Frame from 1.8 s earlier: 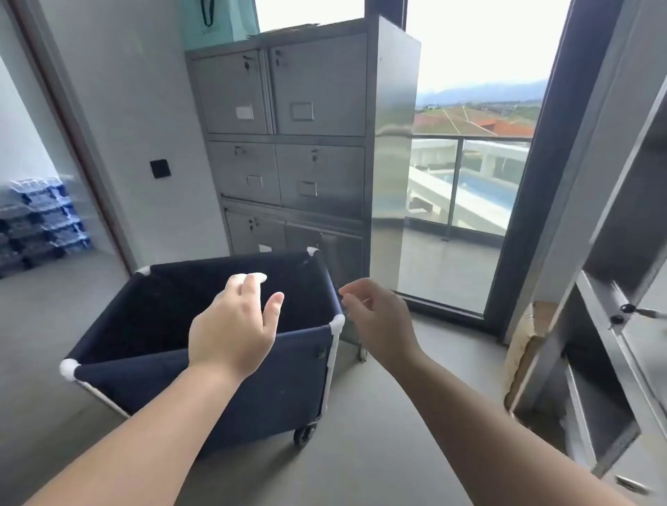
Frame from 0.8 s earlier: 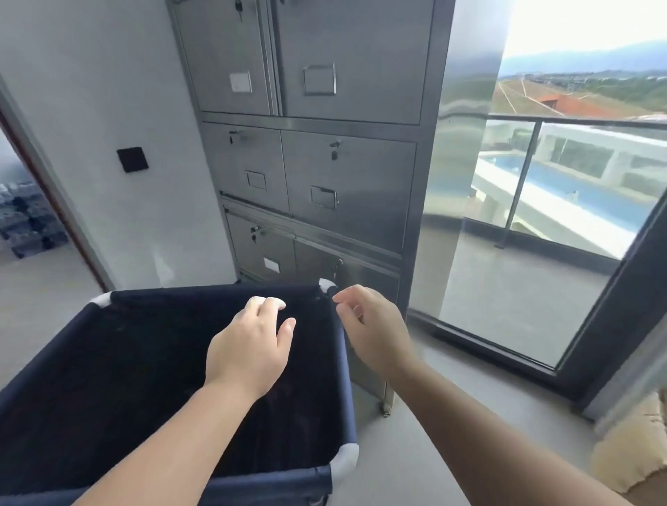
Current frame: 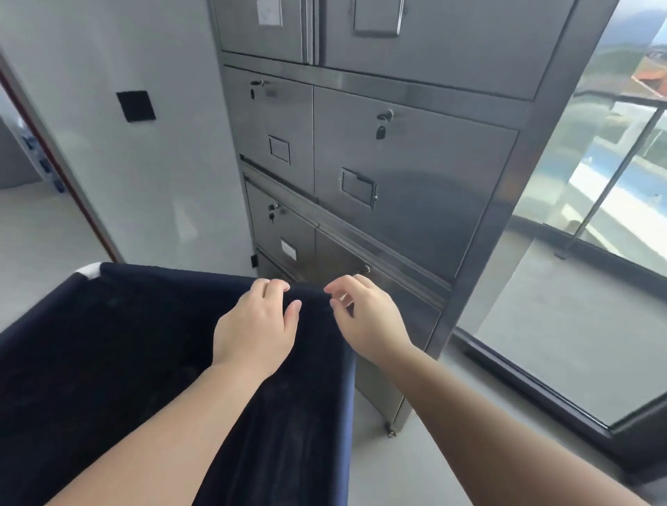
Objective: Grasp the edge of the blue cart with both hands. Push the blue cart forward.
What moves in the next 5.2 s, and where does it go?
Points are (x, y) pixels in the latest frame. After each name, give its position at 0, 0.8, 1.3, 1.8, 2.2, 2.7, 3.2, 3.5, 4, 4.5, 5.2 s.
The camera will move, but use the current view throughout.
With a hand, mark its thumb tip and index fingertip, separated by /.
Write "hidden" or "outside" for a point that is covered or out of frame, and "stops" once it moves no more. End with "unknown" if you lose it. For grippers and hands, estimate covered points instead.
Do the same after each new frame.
navy blue fabric laundry cart: (172, 396) (172, 396) (172, 396) (165, 403) (170, 408) (193, 417) (212, 426) (199, 433) (163, 430) (133, 412) (60, 409)
left hand: (293, 301)/(283, 289) (334, 394)/(312, 394) (361, 481)/(337, 487) (352, 451)/(328, 450) (341, 455)/(339, 459) (375, 476)/(372, 483) (405, 492)/(393, 490) outside/(376, 502) (350, 467)/(324, 502) (281, 457)/(255, 496) (161, 440)/(133, 465)
right hand: (337, 300)/(328, 292) (352, 357)/(339, 352) (385, 417)/(365, 402) (367, 412)/(333, 385) (351, 397)/(337, 387) (381, 399)/(372, 395) (410, 404)/(401, 404) (398, 392)/(383, 387) (350, 383)/(338, 389) (302, 376)/(298, 379) (214, 365)/(211, 364)

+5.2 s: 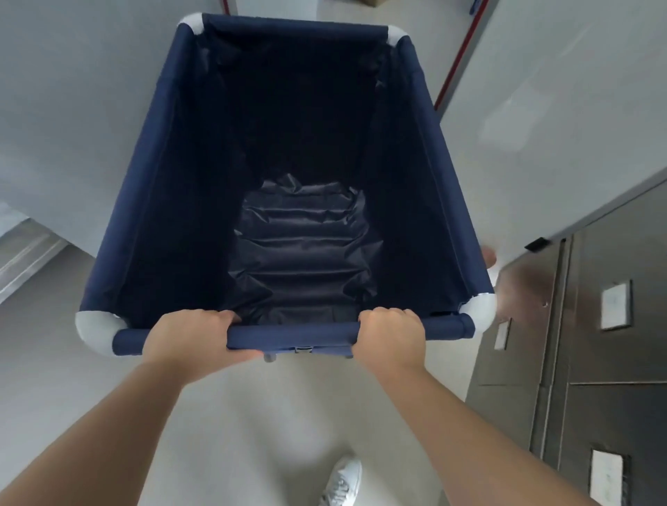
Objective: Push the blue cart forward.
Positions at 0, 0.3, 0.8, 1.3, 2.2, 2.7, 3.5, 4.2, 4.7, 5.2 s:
navy blue fabric laundry cart: (294, 191) (279, 143) (262, 72) (262, 30) outside (238, 2) outside outside outside outside
left hand: (259, 348)/(236, 326) (250, 283)/(231, 267) (226, 195)/(212, 190) (218, 136)/(206, 136) (186, 85)/(184, 86) (200, 70)/(195, 70) (248, 32)/(241, 33) outside/(261, 4) outside/(283, 1) outside
right hand: (371, 339)/(368, 337) (355, 286)/(353, 284) (322, 214)/(319, 213) (301, 162)/(299, 160) (261, 123)/(260, 123) (266, 106)/(263, 102) (305, 63)/(302, 53) (330, 41)/(327, 35) (350, 32)/(349, 32) (342, 35)/(338, 26)

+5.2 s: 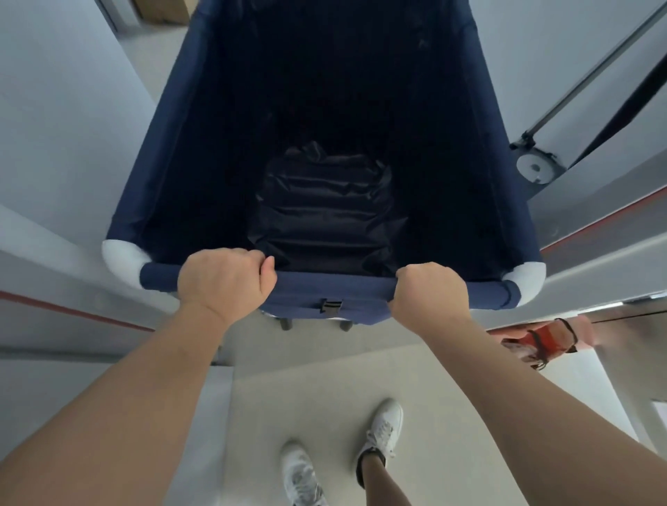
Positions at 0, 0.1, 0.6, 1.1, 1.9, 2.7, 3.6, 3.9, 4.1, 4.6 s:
navy blue fabric laundry cart: (328, 154) (334, 146) (349, 92) (358, 31) outside outside outside outside outside outside
left hand: (266, 257)/(245, 279) (272, 248)/(251, 271) (294, 189)/(276, 204) (311, 128)/(294, 147) (319, 42)/(304, 66) (365, 12)/(348, 31) outside outside outside outside
right hand: (408, 295)/(408, 298) (411, 289)/(410, 291) (419, 229)/(418, 226) (421, 166)/(421, 161) (410, 85)/(413, 80) (441, 67)/(445, 60) (464, 18)/(469, 16) outside outside outside

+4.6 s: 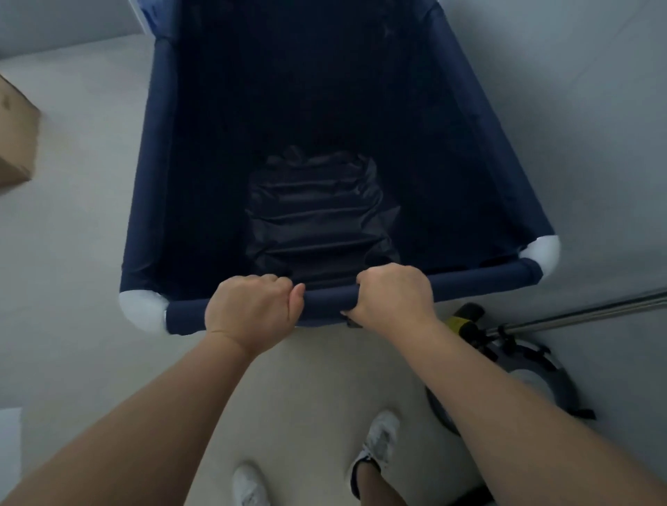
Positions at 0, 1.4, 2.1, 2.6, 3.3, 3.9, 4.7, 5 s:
navy blue fabric laundry cart: (323, 160) (430, 113) (389, 42) (408, 5) (404, 10) outside outside outside
left hand: (296, 281)/(274, 303) (418, 219)/(397, 234) (397, 179)/(380, 196) (388, 160)/(372, 173) (367, 156)/(362, 171) (370, 146)/(363, 163) stops
right hand: (344, 302)/(363, 294) (436, 236)/(451, 228) (420, 199)/(431, 191) (426, 195)/(421, 185) (423, 185)/(418, 178) (425, 179)/(421, 172) (424, 175)/(417, 170) (425, 167)/(416, 163)

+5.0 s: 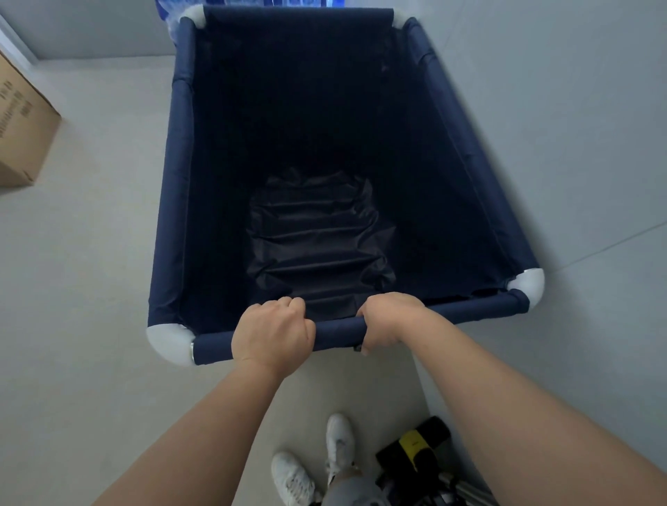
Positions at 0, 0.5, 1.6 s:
navy blue fabric laundry cart: (326, 185) (338, 176) (236, 256)
left hand: (299, 318)/(291, 328) (292, 321)/(287, 332) outside/(95, 492)
right hand: (362, 348)/(359, 331) (362, 345)/(359, 329) (207, 448)/(228, 399)

